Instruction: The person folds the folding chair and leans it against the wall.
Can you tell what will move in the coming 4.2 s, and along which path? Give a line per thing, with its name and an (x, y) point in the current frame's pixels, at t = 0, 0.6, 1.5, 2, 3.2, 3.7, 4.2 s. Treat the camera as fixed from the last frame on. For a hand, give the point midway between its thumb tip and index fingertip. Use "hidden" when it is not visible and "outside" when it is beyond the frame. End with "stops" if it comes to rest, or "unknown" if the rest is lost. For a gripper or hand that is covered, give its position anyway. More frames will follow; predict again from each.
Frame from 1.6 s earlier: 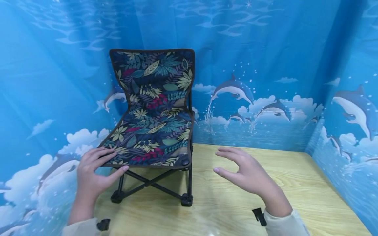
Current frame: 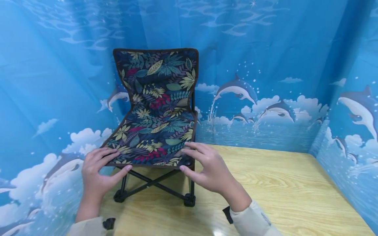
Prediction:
right hand: (180, 160) (166, 162) stops

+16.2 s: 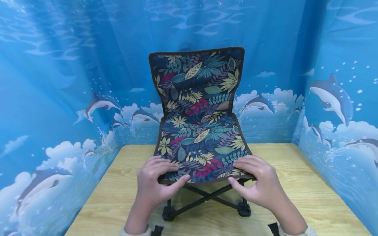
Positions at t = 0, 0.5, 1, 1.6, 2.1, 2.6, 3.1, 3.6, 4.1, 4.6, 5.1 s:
leaf-patterned folding chair: (200, 129) (200, 128) (200, 127) (202, 127) (204, 128) (206, 129) (208, 129) (211, 128) (212, 126) (219, 124) (222, 123)
left hand: (183, 173) (186, 171) (189, 168) (194, 164) (197, 158) (203, 153) (207, 145) (207, 138) (207, 132) (213, 127) (216, 124)
right hand: (231, 174) (231, 170) (230, 164) (230, 160) (232, 156) (230, 152) (227, 149) (224, 147) (222, 142) (219, 141) (219, 139)

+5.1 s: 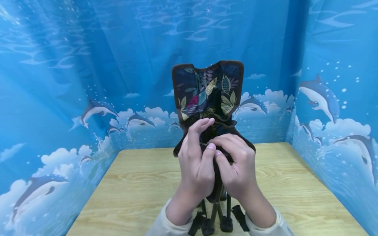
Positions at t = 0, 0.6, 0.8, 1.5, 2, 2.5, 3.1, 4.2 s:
leaf-patterned folding chair: (215, 130) (215, 130) (214, 131) (212, 134) (209, 134) stops
left hand: (209, 131) (209, 131) (209, 132) (204, 144) (197, 149) (193, 159) (190, 154) (192, 153)
right hand: (212, 146) (211, 144) (211, 145) (218, 149) (226, 148) (231, 151) (225, 155) (221, 155)

